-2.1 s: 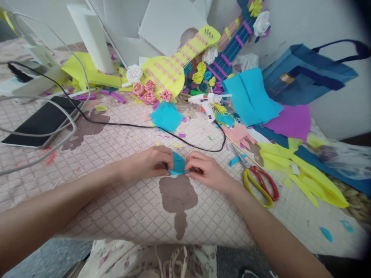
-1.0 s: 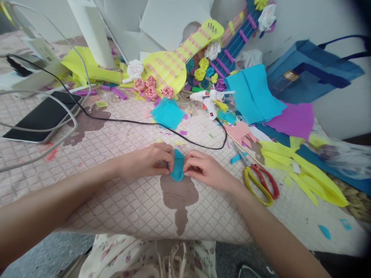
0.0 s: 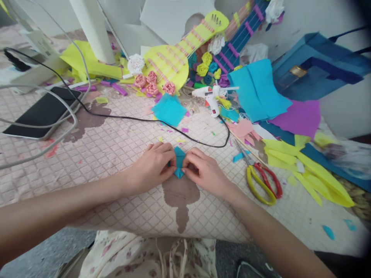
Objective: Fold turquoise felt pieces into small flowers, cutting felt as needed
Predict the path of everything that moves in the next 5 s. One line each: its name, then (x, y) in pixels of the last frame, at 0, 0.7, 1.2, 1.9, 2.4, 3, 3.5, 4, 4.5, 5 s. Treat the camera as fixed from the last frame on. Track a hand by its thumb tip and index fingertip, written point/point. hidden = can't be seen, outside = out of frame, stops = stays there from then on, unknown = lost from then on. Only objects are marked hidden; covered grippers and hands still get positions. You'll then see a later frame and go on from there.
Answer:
left hand: (173, 166)/(172, 169) (174, 167)/(172, 168) (173, 168)/(170, 170) (174, 166)/(172, 167) (172, 165)/(171, 168) (171, 166)/(172, 168) (172, 165)/(173, 165) (172, 165)/(172, 167) (171, 168)/(172, 167) (175, 178)/(172, 165)

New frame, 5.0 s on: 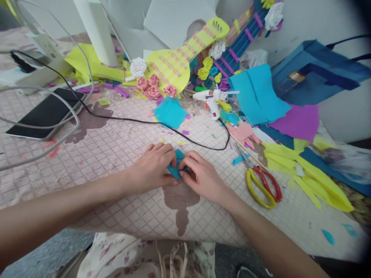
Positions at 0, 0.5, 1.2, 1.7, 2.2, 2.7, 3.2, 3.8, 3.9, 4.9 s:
small folded turquoise felt piece: (177, 164) (178, 163) (177, 162) (177, 163) (177, 165) (179, 166) (179, 168) (177, 169) (177, 167) (185, 159)
left hand: (176, 180)/(173, 167) (172, 166)/(172, 169) (173, 167)/(172, 160) (176, 168)/(177, 157) (183, 165)/(179, 154) (177, 171)/(178, 153) (177, 157)/(178, 155) (178, 159)/(181, 151) (180, 158)/(182, 149) (178, 163)/(180, 150)
right hand: (184, 172)/(181, 173) (178, 173)/(181, 172) (175, 175)/(181, 171) (179, 173)/(184, 165) (193, 165)/(190, 165) (190, 163)/(190, 163) (191, 157)/(189, 158) (188, 159)/(186, 157) (187, 158)/(187, 158) (197, 154)/(199, 151)

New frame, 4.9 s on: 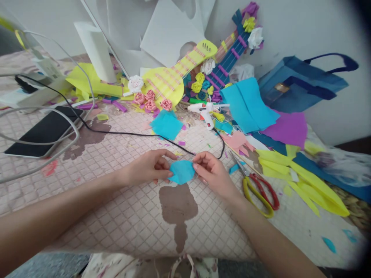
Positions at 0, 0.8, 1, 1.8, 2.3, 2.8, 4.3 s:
left hand: (175, 175)/(177, 162) (175, 174)/(171, 167) (176, 167)/(170, 168) (168, 181)/(168, 188) (167, 180)/(170, 185) (169, 184)/(170, 191) (167, 179)/(169, 183)
right hand: (193, 165)/(195, 163) (191, 172)/(190, 167) (192, 173)/(190, 168) (192, 181)/(189, 183) (192, 185)/(188, 189) (192, 186)/(187, 192) (190, 182)/(189, 185)

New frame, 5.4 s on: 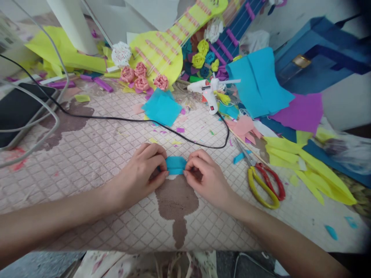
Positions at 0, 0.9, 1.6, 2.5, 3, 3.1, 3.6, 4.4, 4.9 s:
left hand: (166, 170)/(164, 174) (165, 169)/(163, 174) (165, 169)/(163, 174) (162, 168)/(167, 171) (172, 166)/(173, 159) (180, 169)/(178, 158) (163, 168)/(169, 156) (172, 170)/(173, 151) (172, 158)/(172, 152)
right hand: (188, 172)/(189, 175) (189, 172)/(189, 175) (188, 172)/(189, 175) (184, 171)/(184, 173) (188, 170)/(186, 171) (189, 170)/(186, 171) (190, 171)/(186, 171) (189, 168)/(189, 163) (197, 164)/(196, 162)

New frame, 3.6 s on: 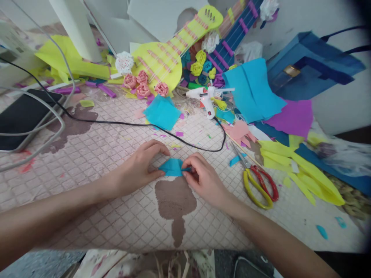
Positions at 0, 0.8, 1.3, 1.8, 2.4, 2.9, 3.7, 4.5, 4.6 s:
small folded turquoise felt piece: (173, 167) (175, 167) (176, 169) (174, 171) (171, 157) (174, 170) stops
left hand: (164, 170)/(169, 158) (171, 172)/(173, 154) (172, 160)/(171, 155) (174, 159)/(169, 164) (174, 154)/(166, 156) (174, 158)/(168, 163) (169, 157)/(161, 159) (169, 157)/(163, 163) (169, 160)/(163, 163)
right hand: (188, 173)/(185, 173) (188, 170)/(188, 165) (195, 166)/(194, 164) (190, 171)/(189, 169) (189, 157)/(183, 152) (175, 163)/(175, 158) (185, 171)/(180, 158) (190, 171)/(183, 159) (190, 168)/(183, 158)

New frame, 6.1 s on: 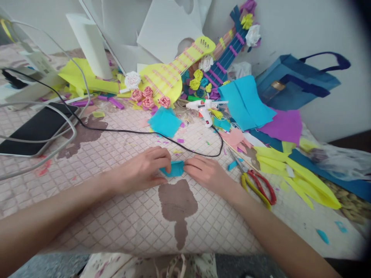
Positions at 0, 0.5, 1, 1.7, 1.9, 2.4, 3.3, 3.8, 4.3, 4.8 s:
left hand: (167, 176)/(168, 174) (169, 178)/(171, 169) (167, 169)/(168, 172) (167, 168)/(168, 173) (165, 169)/(169, 171) stops

